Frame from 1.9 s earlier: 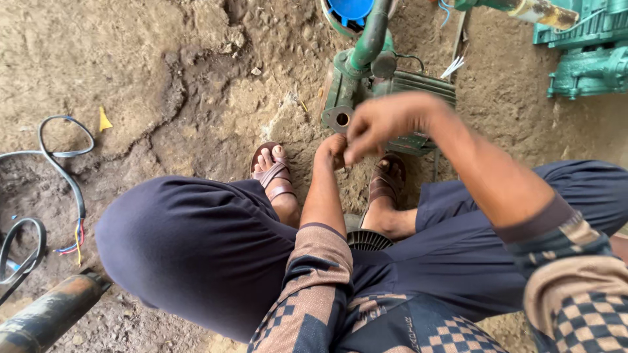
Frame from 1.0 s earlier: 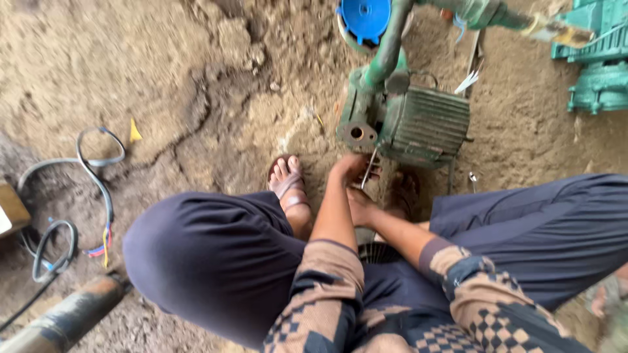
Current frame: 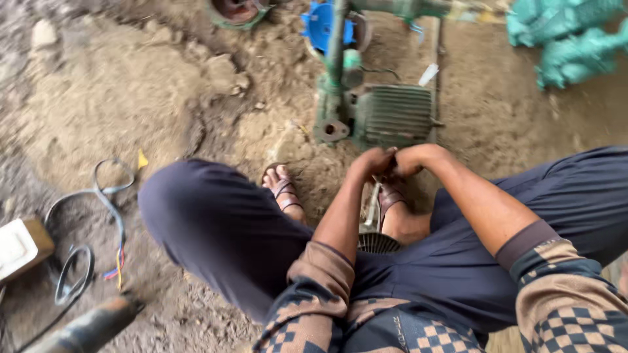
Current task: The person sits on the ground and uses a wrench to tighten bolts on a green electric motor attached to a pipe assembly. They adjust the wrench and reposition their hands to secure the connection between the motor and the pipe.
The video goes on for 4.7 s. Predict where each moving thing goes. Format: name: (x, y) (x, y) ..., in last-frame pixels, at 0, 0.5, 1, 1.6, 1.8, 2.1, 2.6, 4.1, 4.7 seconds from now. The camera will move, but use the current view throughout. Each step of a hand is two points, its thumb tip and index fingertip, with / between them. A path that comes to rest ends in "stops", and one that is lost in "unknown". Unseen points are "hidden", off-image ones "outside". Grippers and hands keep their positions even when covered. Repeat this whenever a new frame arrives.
green motor pump with pipe assembly: (363, 108) (363, 108) (341, 104) (344, 114) (340, 113) (339, 112) (290, 112) (307, 164) (286, 135)
steel ring wrench: (373, 201) (454, 188) outside (446, 67) (449, 67) (426, 61) hidden (327, 114) (335, 116)
left hand: (397, 146)/(389, 164) (437, 115)/(414, 128) outside (373, 9)/outside (377, 2)/outside outside/(317, 1) (228, 34)/(204, 36) unknown
right hand: (396, 177)/(404, 175) (401, 154)/(394, 151) outside (437, 86)/(455, 84) (435, 94)/(453, 92) (420, 88)/(436, 86) (267, 181)/(264, 168) (345, 108)/(332, 111) (346, 115)/(332, 120)

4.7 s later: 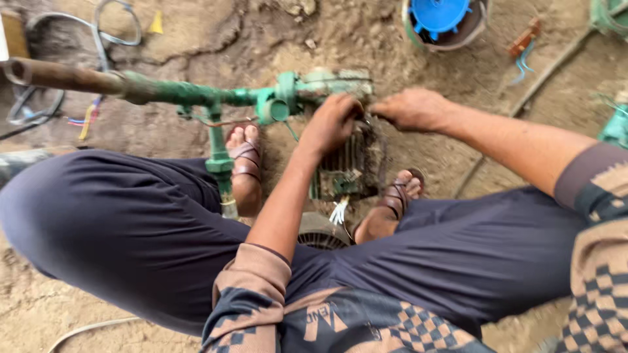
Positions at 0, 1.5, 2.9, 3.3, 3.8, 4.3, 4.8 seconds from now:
green motor pump with pipe assembly: (319, 103) (309, 115) stops
steel ring wrench: (378, 111) (379, 97) (384, 118) (384, 119) (382, 121) (390, 112) (386, 120)
left hand: (352, 119)/(359, 111) (353, 124)/(369, 93) stops
right hand: (389, 116)/(372, 112) (387, 105)/(390, 101) (383, 129)/(388, 128) (380, 127)/(398, 128) (378, 128)/(391, 128) (390, 126)/(392, 118) (394, 121)/(383, 114)

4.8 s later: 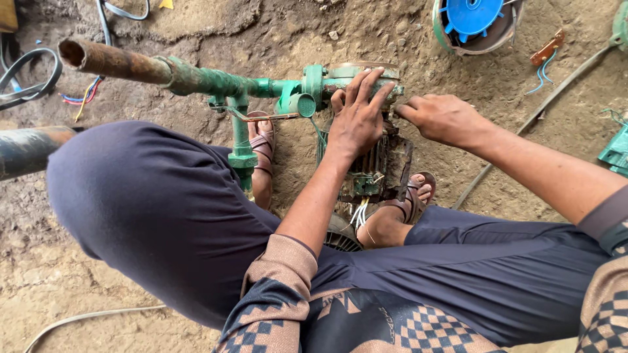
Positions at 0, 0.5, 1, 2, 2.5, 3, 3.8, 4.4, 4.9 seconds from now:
steel ring wrench: (407, 113) (404, 118) (407, 122) (403, 117) (449, 114) (454, 109) (444, 116) (371, 134) (388, 118)
left hand: (372, 114)/(391, 84) (373, 114)/(390, 85) (374, 115)/(391, 88) (374, 114)/(391, 90) (372, 115)/(390, 91) (374, 117)/(389, 92) (388, 129)/(392, 120) (358, 105)/(367, 88) (361, 101)/(367, 91)
right hand: (416, 115)/(403, 107) (415, 120)/(406, 118) (412, 124)/(414, 122) (413, 123)/(402, 117) (410, 117)/(420, 122) (415, 123)/(413, 118) (447, 114)/(437, 127) (371, 125)/(371, 117) (378, 97)/(382, 112)

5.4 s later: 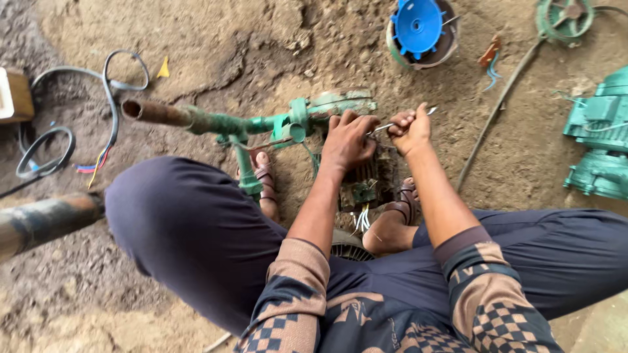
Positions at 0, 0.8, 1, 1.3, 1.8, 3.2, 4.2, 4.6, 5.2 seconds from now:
steel ring wrench: (400, 122) (399, 124) (395, 129) (407, 125) (345, 151) (402, 121) (351, 148) (348, 137) (407, 124)
left hand: (368, 141)/(375, 121) (365, 132)/(375, 132) (367, 132)/(376, 132) (365, 134)/(371, 135) (343, 125)/(336, 107) (370, 136)/(377, 134) (340, 123)/(349, 99) (345, 117)/(344, 104) (367, 134)/(373, 134)
right hand: (428, 101)/(414, 114) (423, 115)/(404, 119) (414, 120)/(400, 120) (428, 117)/(409, 122) (330, 160)/(346, 145) (420, 106)/(412, 117) (345, 161)/(358, 147) (346, 136)/(351, 139) (429, 101)/(421, 114)

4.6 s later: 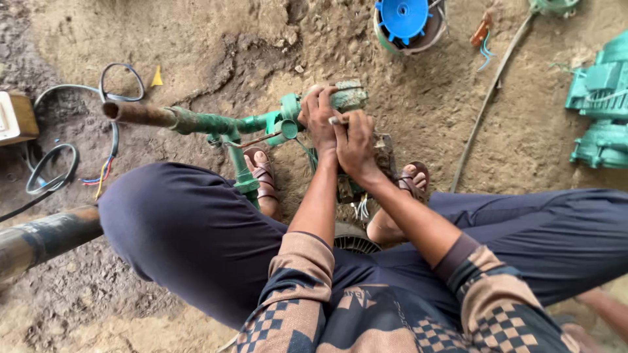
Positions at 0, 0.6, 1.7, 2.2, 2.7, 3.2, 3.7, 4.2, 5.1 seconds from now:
steel ring wrench: (339, 121) (401, 104) (390, 114) (367, 137) (388, 116) (400, 104) (400, 109) (398, 110) (385, 117)
left hand: (336, 103)/(333, 90) (360, 117)/(366, 117) (367, 129)/(362, 128) (358, 125)/(348, 106) (362, 122)/(355, 100) (372, 128)/(369, 115) (367, 125)/(371, 120) (364, 126)/(368, 122) (349, 122)/(348, 104)
right hand: (336, 119)/(343, 122) (420, 80)/(413, 93) (424, 99)/(415, 104) (364, 134)/(364, 134) (379, 60)/(376, 70) (443, 83)/(435, 91) (442, 92)/(427, 97) (440, 89)/(421, 91) (411, 98)/(404, 114)

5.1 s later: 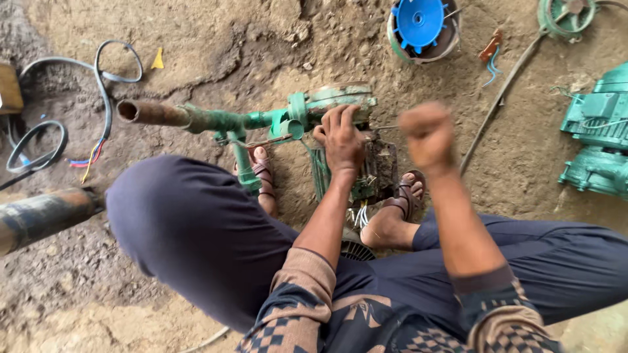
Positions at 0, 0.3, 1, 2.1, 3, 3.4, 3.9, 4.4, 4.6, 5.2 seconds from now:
green motor pump with pipe assembly: (319, 120) (311, 107) (323, 119) (324, 119) (321, 127) (326, 118) (326, 116) (332, 120) (327, 119) (326, 115)
steel ring wrench: (394, 126) (406, 122) (425, 115) (411, 126) (409, 106) (411, 116) (411, 121) (413, 129) (413, 122) (414, 106)
left hand: (356, 127)/(357, 109) (350, 125)/(336, 112) (389, 139)/(379, 121) (376, 128)/(376, 128) (356, 130)/(359, 113) (373, 130)/(381, 126) (373, 131)/(378, 130) (364, 125)/(374, 116) (362, 129)/(368, 115) (371, 130)/(379, 121)
right hand: (423, 110)/(413, 126) (297, 120)/(309, 121) (490, 88)/(460, 100) (458, 102)/(451, 115) (449, 57)/(432, 75) (460, 89)/(443, 101) (456, 104)/(443, 107) (459, 117)/(440, 131) (328, 126)/(329, 118) (465, 82)/(457, 94)

